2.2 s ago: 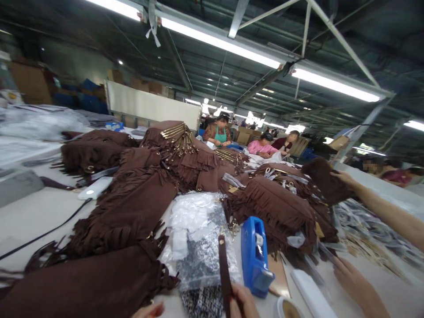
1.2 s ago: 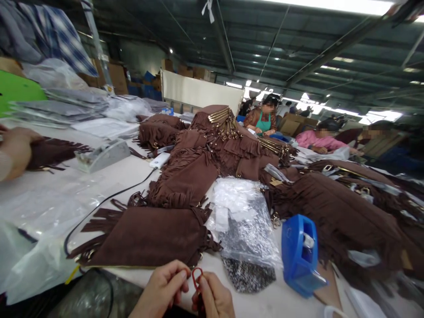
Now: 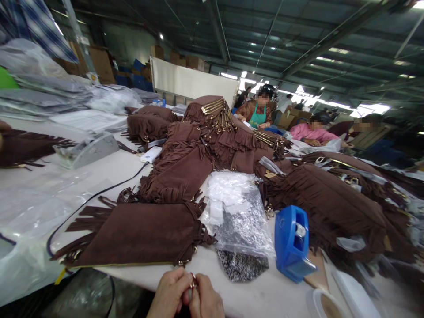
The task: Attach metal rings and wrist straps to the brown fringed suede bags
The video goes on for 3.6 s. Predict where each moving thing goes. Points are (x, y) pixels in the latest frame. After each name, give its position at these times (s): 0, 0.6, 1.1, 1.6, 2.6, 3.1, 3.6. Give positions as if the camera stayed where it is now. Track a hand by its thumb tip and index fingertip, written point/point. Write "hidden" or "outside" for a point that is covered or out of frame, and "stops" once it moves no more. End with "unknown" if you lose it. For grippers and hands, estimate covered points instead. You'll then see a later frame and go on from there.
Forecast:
brown fringed suede bag: (139, 233) (139, 233) (137, 236) (134, 238) (152, 243) (146, 236) (141, 230)
brown wrist strap with gold clasp: (193, 285) (207, 265) (189, 245) (191, 257) hidden hidden hidden
left hand: (194, 269)/(188, 291) (187, 249)/(192, 244) (180, 253)/(185, 256) (184, 250)/(186, 254) (58, 271)/(63, 270) (78, 229)/(86, 225) (154, 218)/(156, 218)
right hand: (195, 282)/(190, 284) (211, 267)/(205, 264) (194, 251)/(188, 249) (197, 258)/(192, 260) unknown

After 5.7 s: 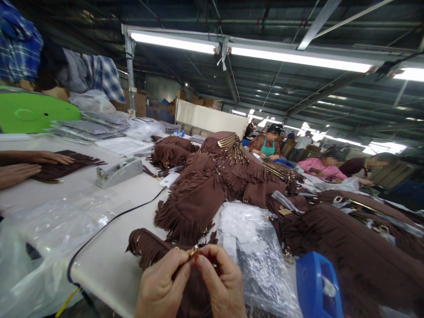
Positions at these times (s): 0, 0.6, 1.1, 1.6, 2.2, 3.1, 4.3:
brown fringed suede bag: (179, 269) (178, 266) (178, 261) (181, 261) (183, 286) (173, 288) (181, 289)
left hand: (190, 261)/(192, 268) (186, 266)/(190, 267) (200, 269)/(204, 274) (198, 263)/(202, 273) (200, 262)/(204, 271) (189, 268)/(195, 269) (191, 281)/(196, 279)
right hand: (200, 257)/(196, 258) (199, 259)/(198, 273) (210, 258)/(205, 270) (209, 268)/(204, 280) (212, 261)/(209, 270) (201, 269)/(197, 276) (208, 279)/(206, 273)

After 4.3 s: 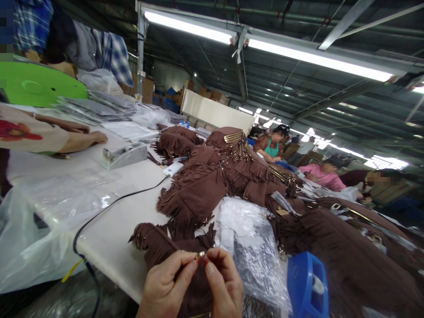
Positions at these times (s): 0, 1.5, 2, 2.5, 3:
brown fringed suede bag: (185, 269) (183, 266) (182, 261) (178, 260) (179, 273)
left hand: (196, 263)/(200, 262) (194, 261)/(198, 261) (191, 271)/(199, 258) (192, 271)/(199, 257) (192, 255)/(195, 260)
right hand: (212, 263)/(208, 258) (210, 266)/(207, 277) (203, 259)/(200, 269) (203, 258)/(201, 267) (203, 264)/(197, 272)

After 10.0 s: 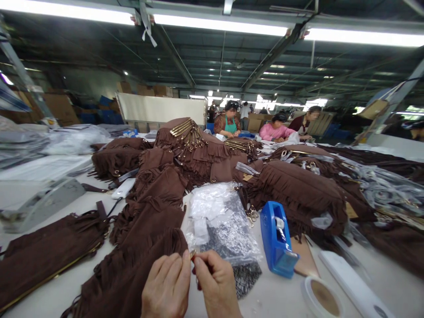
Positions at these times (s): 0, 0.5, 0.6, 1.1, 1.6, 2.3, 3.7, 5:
left hand: (181, 270)/(190, 258) (187, 262)/(192, 257) (188, 261)/(192, 257) (191, 259)/(192, 271) (189, 264)/(193, 255) (189, 261)/(193, 262) unknown
right hand: (195, 258)/(191, 273) (198, 258)/(198, 267) (198, 257)/(197, 268) (197, 256)/(194, 265) (197, 257)/(192, 259) (198, 257)/(197, 262) (189, 298)/(182, 292) unknown

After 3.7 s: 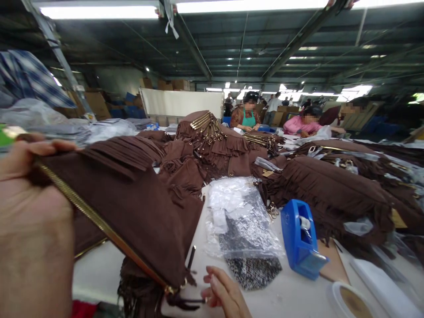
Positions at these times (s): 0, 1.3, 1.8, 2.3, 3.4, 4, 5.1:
brown wrist strap with gold clasp: hidden hidden (249, 245) (226, 272) outside (200, 309) (190, 249)

